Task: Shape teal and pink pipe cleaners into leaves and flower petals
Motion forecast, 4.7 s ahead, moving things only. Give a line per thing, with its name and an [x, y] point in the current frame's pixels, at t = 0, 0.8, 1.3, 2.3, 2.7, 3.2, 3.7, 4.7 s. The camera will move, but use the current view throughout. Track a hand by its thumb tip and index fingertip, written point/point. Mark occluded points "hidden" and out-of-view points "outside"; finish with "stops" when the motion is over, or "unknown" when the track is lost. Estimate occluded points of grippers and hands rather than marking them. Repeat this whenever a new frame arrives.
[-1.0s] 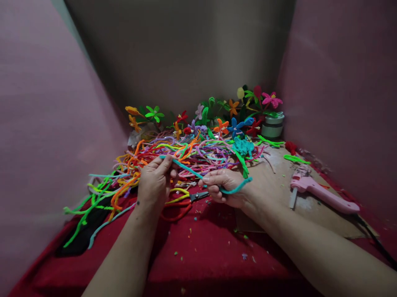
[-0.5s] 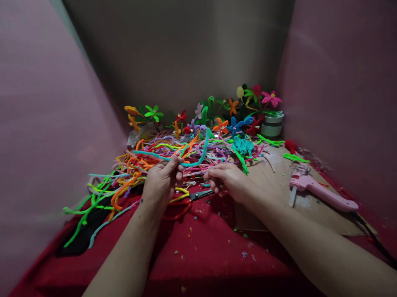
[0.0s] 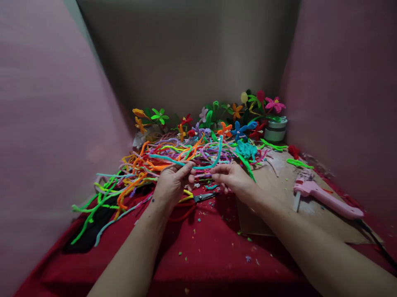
teal pipe cleaner: [196, 168] [205, 179] [207, 170] [199, 170] stops
left hand: [195, 163]/[195, 166] [208, 173]/[209, 175] [207, 171]/[207, 168] [204, 169]/[205, 171] [202, 167]/[204, 170] [201, 166]/[201, 166] [202, 167]/[202, 167] [205, 169]/[204, 169]
right hand: [213, 175]/[211, 175] [214, 167]/[209, 168] [207, 176]/[203, 181] [205, 182]/[207, 190] [207, 185]/[205, 183] [209, 179]/[209, 175] [207, 186]/[207, 184] [206, 187]/[203, 196]

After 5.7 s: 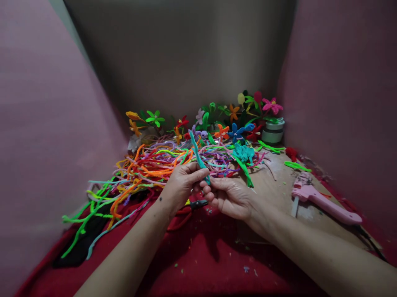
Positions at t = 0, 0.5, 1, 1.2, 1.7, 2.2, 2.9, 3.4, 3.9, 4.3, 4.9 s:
teal pipe cleaner: [202, 163] [204, 165] [205, 169] [204, 171] [205, 174] [204, 176] [215, 173] [215, 175] [213, 177] [213, 177] [214, 184]
left hand: [210, 171]/[207, 173] [213, 172]/[212, 176] [213, 177]/[210, 180] [212, 174]/[209, 178] [214, 181]/[213, 181] [214, 180]/[210, 184] [218, 184]/[217, 186] [219, 189]/[216, 194] [213, 178]/[211, 176] [213, 181]/[213, 177] [208, 186]/[213, 189]
right hand: [208, 182]/[205, 180] [209, 184]/[208, 186] [208, 186]/[211, 191] [208, 188]/[214, 195] [210, 188]/[209, 191] [208, 189]/[210, 193] [213, 177]/[214, 178] [214, 179]/[214, 180] [210, 184]/[215, 186] [211, 185]/[213, 185] [212, 193]/[216, 195]

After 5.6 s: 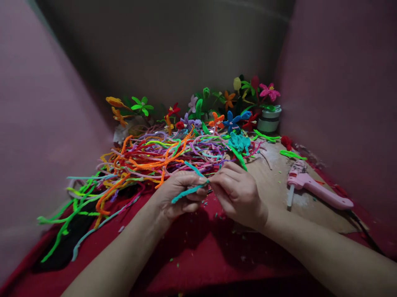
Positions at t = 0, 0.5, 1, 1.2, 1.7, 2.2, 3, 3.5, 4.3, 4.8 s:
teal pipe cleaner: [201, 185] [204, 179] [203, 179] [203, 179] [208, 177] [205, 181] [205, 185] [208, 185] [209, 183] [208, 186]
left hand: [206, 180]/[198, 186] [208, 180]/[208, 180] [209, 177]/[202, 184] [206, 173]/[199, 180] [201, 181]/[205, 184] [199, 179]/[197, 189] [207, 179]/[205, 184] [208, 175]/[206, 176] [208, 173]/[206, 177] [212, 177]/[207, 184]
right hand: [213, 183]/[209, 189] [210, 182]/[213, 185] [210, 184]/[208, 190] [207, 182]/[208, 183] [209, 179]/[212, 184] [211, 177]/[206, 181] [209, 188]/[212, 193] [203, 186]/[205, 191] [206, 187]/[211, 197] [205, 188]/[205, 193]

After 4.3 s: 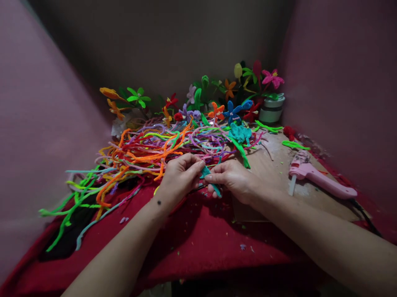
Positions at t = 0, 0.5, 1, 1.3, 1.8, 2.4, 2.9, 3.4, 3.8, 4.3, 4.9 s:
teal pipe cleaner: [207, 175] [206, 178] [219, 160] [216, 161] [212, 164] [210, 165] [209, 166] [213, 164] [208, 168] stops
left hand: [206, 164]/[204, 168] [210, 168]/[206, 175] [211, 178]/[220, 174] [213, 180]/[220, 180] [209, 170]/[210, 165] [205, 171]/[209, 170] [203, 175]/[206, 171] [207, 177]/[214, 164] [212, 176]/[205, 161] [213, 178]/[209, 168] [211, 181]/[213, 162]
right hand: [204, 179]/[209, 188] [203, 179]/[203, 185] [216, 162]/[216, 162] [213, 165]/[214, 165] [211, 170]/[213, 170] [212, 172]/[216, 177] [213, 174]/[206, 176] [211, 174]/[208, 178] [209, 175]/[207, 179] [206, 174]/[206, 172] [208, 171]/[211, 173]

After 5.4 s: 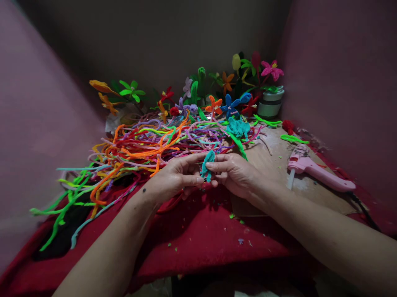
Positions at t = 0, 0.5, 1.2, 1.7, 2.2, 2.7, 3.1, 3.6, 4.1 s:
teal pipe cleaner: [208, 164] [210, 164] [210, 164] [212, 166] [205, 158] stops
left hand: [206, 181]/[211, 154] [208, 182]/[210, 173] [209, 176]/[208, 174] [211, 172]/[206, 177] [206, 165]/[205, 168] [206, 167]/[204, 168] [209, 169]/[206, 168] [206, 170]/[206, 167] [205, 168]/[205, 167]
right hand: [204, 165]/[204, 164] [207, 159]/[212, 162] [208, 157]/[211, 160] [209, 156]/[213, 162] [207, 160]/[207, 161] [207, 157]/[212, 161] [206, 162]/[212, 167] stops

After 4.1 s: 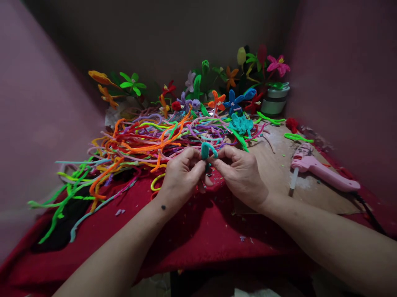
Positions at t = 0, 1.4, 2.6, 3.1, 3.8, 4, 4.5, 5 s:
teal pipe cleaner: [207, 153] [207, 152] [211, 160] [209, 163] [211, 160] [209, 159] [211, 162] [209, 154]
left hand: [208, 164]/[208, 163] [210, 160]/[210, 157] [209, 164]/[207, 167] [207, 166]/[206, 170] [211, 167]/[209, 171] [210, 167]/[207, 171] [214, 171]/[209, 175] [210, 164]/[208, 166]
right hand: [212, 158]/[214, 166] [211, 158]/[210, 170] [207, 154]/[213, 162] [209, 153]/[212, 163] [210, 153]/[212, 160] [212, 151]/[213, 155] [209, 152]/[214, 158] [209, 156]/[211, 163]

